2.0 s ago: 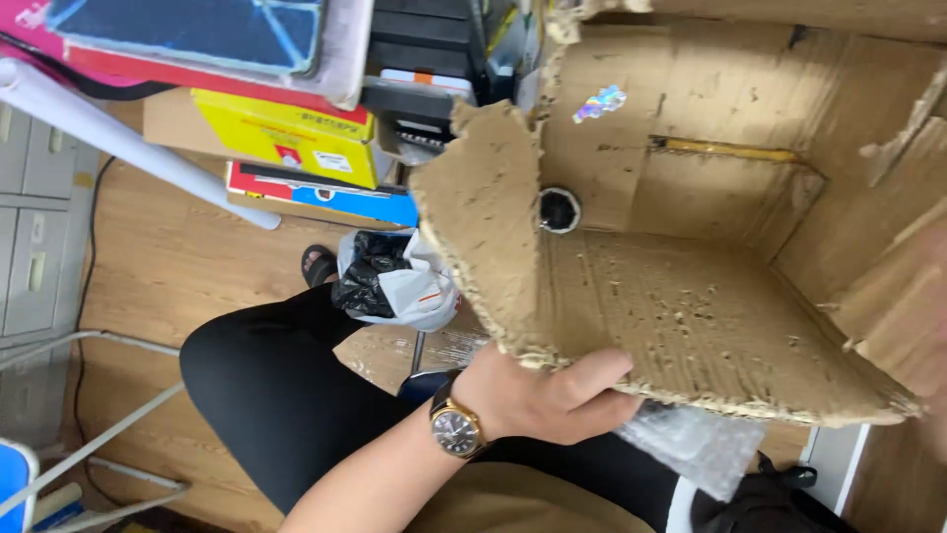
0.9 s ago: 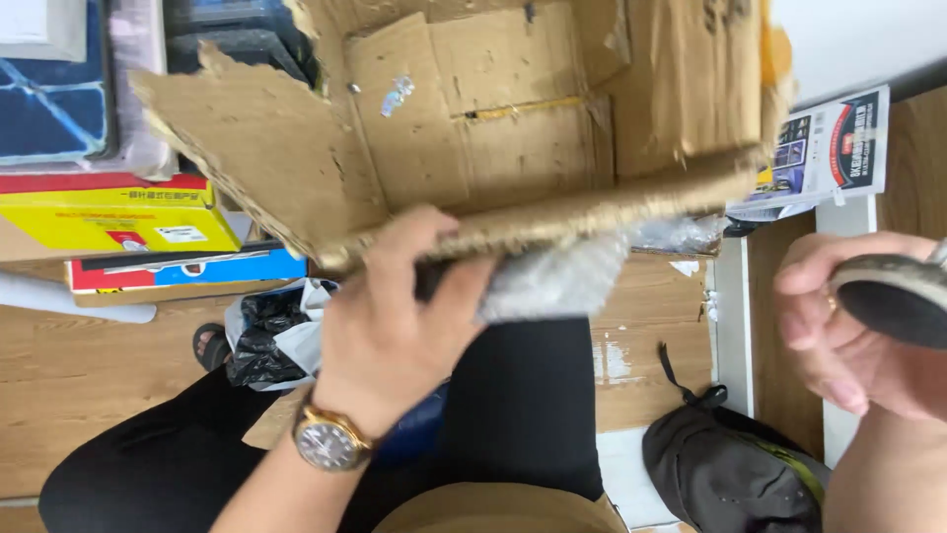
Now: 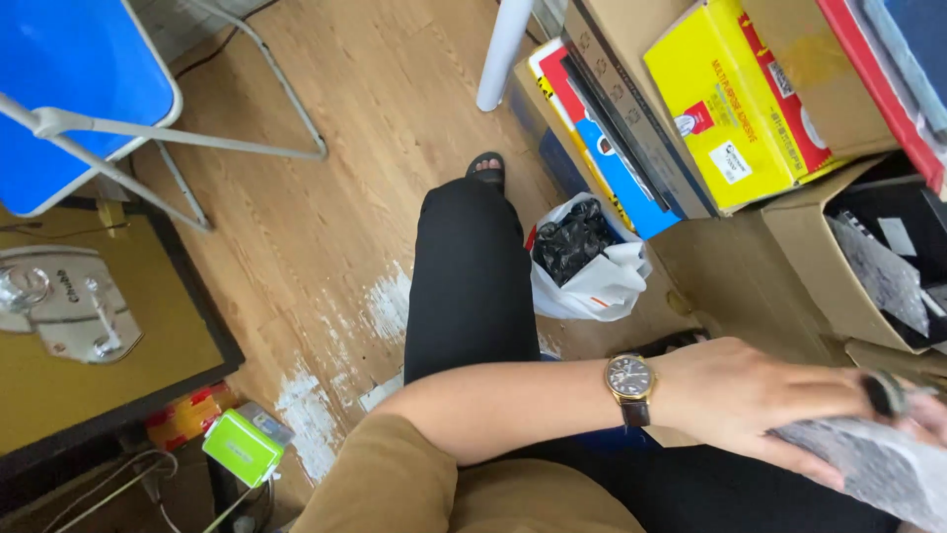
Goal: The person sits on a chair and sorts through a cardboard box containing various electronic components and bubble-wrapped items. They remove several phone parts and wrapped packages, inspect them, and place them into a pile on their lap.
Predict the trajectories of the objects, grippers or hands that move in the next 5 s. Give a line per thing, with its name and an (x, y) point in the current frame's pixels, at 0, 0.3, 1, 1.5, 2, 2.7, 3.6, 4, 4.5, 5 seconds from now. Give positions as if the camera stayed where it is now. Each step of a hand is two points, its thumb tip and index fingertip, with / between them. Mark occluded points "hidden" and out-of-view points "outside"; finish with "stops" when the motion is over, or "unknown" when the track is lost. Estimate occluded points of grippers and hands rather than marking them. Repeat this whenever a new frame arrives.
black round disc: (718, 407) (629, 337) hidden hidden hidden hidden hidden hidden hidden hidden
small black cap with white rim: hidden hidden hidden hidden (667, 288) (694, 317) (620, 24) (526, 174) hidden hidden
bubble-wrapped dark phone with yellow tape and blue writing: (873, 466) (810, 457) (777, 497) (797, 401) (795, 449) (682, 479) (707, 430) (658, 416) (641, 401) (647, 393)
left hand: (831, 483)/(886, 418) (770, 466)/(812, 430) (757, 493)/(765, 473) (798, 402)/(775, 400) (799, 455)/(787, 433) (676, 457)/(671, 466) (696, 421)/(698, 420) (629, 397)/(639, 396) (625, 412)/(634, 385) (645, 405)/(645, 367)

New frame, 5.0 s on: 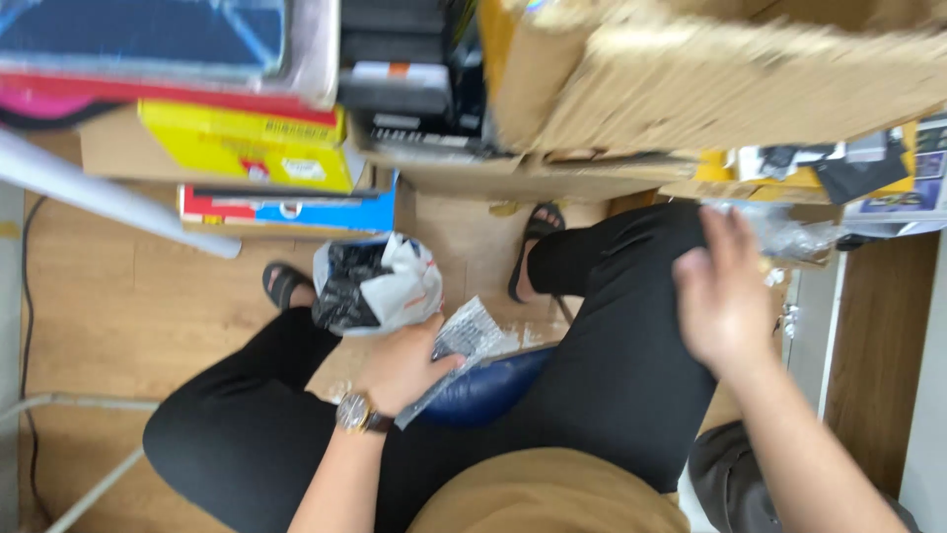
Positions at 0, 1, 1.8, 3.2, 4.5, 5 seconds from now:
worn open cardboard box: (710, 74) (616, 33) outside (741, 353) stops
bubble-wrapped dark phone with yellow tape and blue writing: (459, 348) (402, 311) (397, 309) (398, 320) (407, 307) (432, 273)
left hand: (462, 360)/(441, 333) (414, 299)/(397, 277) (412, 299)/(387, 273) (403, 315)/(383, 282) (415, 311)/(376, 267) (366, 306)/(387, 278)
right hand: (694, 260)/(702, 219) (860, 186)/outside outside (642, 301)/(685, 248) (425, 332)/(415, 305) (469, 285)/(431, 282)

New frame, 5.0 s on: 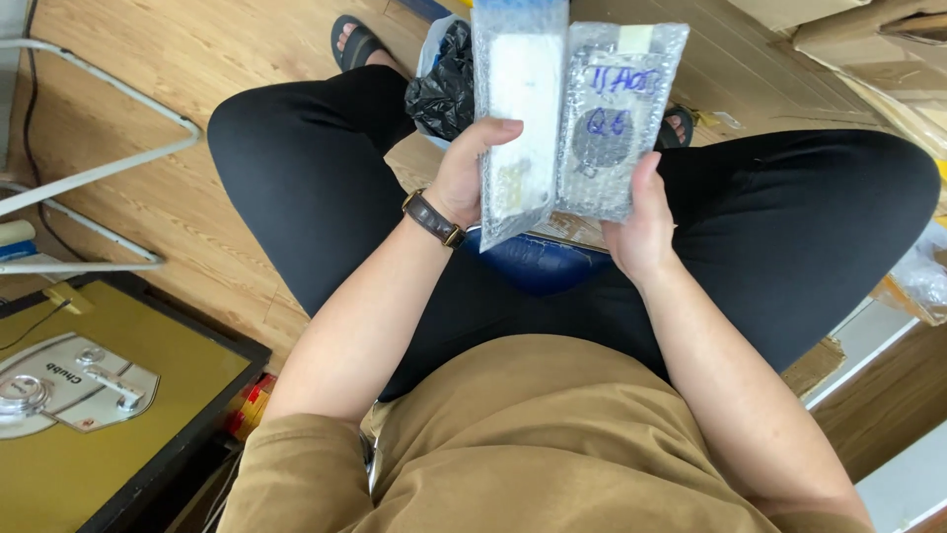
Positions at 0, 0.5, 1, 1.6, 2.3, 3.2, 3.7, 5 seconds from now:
bubble-wrapped dark phone with yellow tape and blue writing: (617, 121) (601, 120) (518, 153) (541, 143) (542, 139) (540, 132) (559, 143) (696, 319)
bubble-wrapped white phone: (521, 126) (524, 111) hidden hidden hidden hidden hidden (679, 222)
left hand: (519, 121)/(546, 101) (552, 118)/(554, 88) (562, 132)/(550, 109) (575, 138)/(566, 99) (566, 134)/(578, 94) (561, 132)/(566, 93) (569, 140)/(573, 110) (717, 368)/(717, 276)
right hand: (660, 160)/(601, 133) (606, 169)/(589, 140) (599, 198)/(591, 152) outside outside unknown

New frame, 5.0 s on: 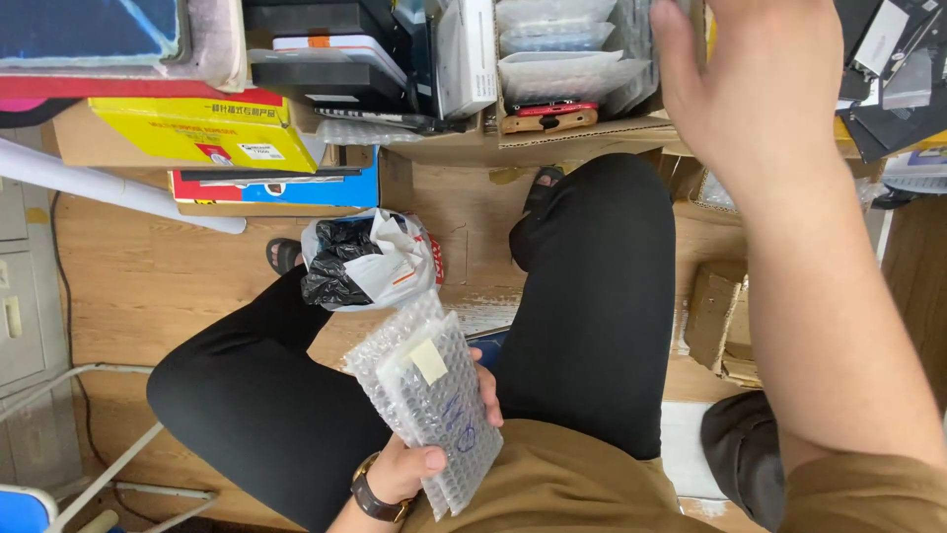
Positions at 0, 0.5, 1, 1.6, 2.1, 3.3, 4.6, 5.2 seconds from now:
bubble-wrapped dark phone with yellow tape and blue writing: (440, 410) (375, 389) (313, 359) (346, 373) (386, 347) (410, 350) (351, 399) (337, 388)
bubble-wrapped white phone: (385, 348) (313, 341) (244, 314) (333, 364) (364, 324) (390, 324) (346, 339) (334, 336)
bunch of bubble-wrapped dark phone parts: (633, 59) (633, 44) (494, 268) (241, 469) (258, 512) outside outside outside
left hand: (441, 453)/(474, 354) (364, 415)/(411, 332) (304, 389)/(357, 295) (366, 415)/(411, 366) (370, 446)/(418, 387) (391, 470)/(441, 409) (357, 473)/(412, 417) (350, 459)/(408, 388)

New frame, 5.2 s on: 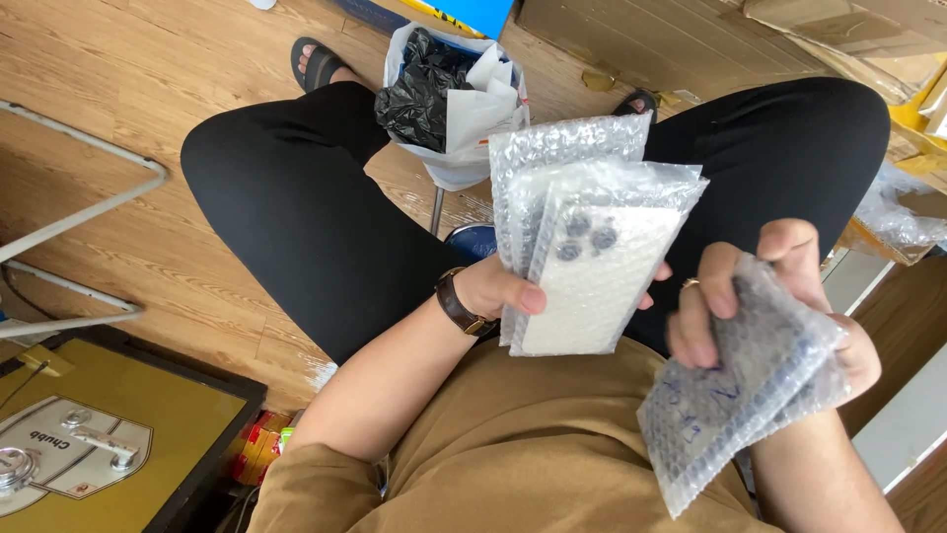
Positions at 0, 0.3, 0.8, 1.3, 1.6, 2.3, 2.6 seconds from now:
bubble-wrapped dark phone with yellow tape and blue writing: (533, 222) (601, 266) (618, 333) (585, 285) (578, 272) (548, 242) (605, 258)
bubble-wrapped white phone: (562, 155) (599, 221) (615, 299) (584, 197) (571, 180) (554, 148) (595, 224)
bunch of bubble-wrapped dark phone parts: (744, 382) (738, 404) (678, 460) (829, 386) (788, 337) (773, 301) (752, 286)
bubble-wrapped white phone back cover: (599, 274) (638, 289) (654, 369) (732, 332) (705, 285) (712, 228) (714, 216)
left hand: (542, 306)/(621, 251) (572, 355)/(656, 266) (563, 397)/(651, 278) (564, 351)/(649, 261) (550, 318)/(644, 229) (526, 285)/(619, 206) (599, 302)/(627, 272)
right hand: (821, 329)/(772, 269) (737, 370)/(724, 275) (678, 455)/(659, 397) (881, 301)/(823, 246) (843, 253)/(800, 173) (820, 194)/(832, 192) (804, 204)/(828, 164)

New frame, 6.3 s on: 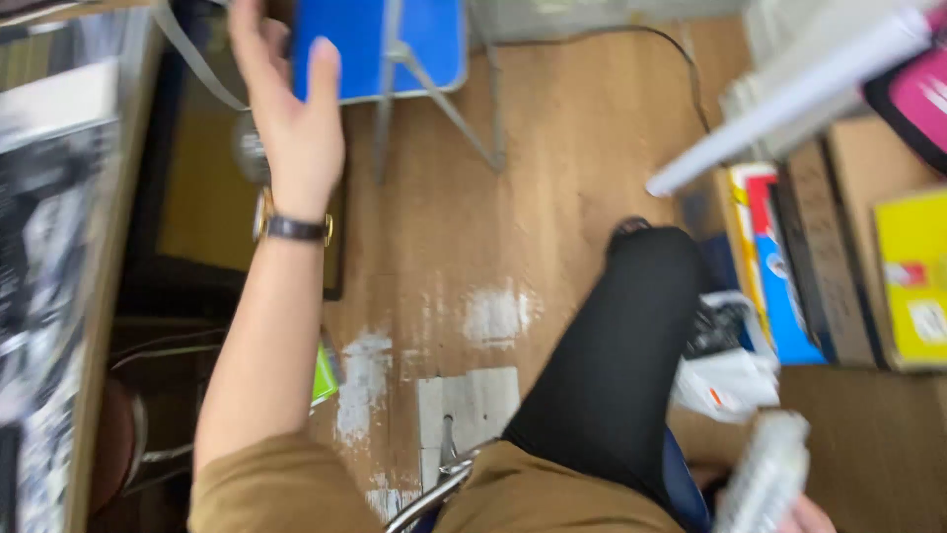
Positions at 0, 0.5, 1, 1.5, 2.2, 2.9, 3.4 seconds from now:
bubble-wrapped dark phone with yellow tape and blue writing: (767, 474) (771, 530) outside outside outside outside outside
bubble-wrapped white phone: hidden (804, 457) (835, 489) outside outside (784, 500) outside
left hand: (317, 43)/outside (784, 445)/(825, 497) (796, 482)/outside (829, 531)/outside outside (774, 437)/(835, 505) outside
right hand: (736, 528)/(711, 485) outside/(797, 524) outside outside outside outside outside

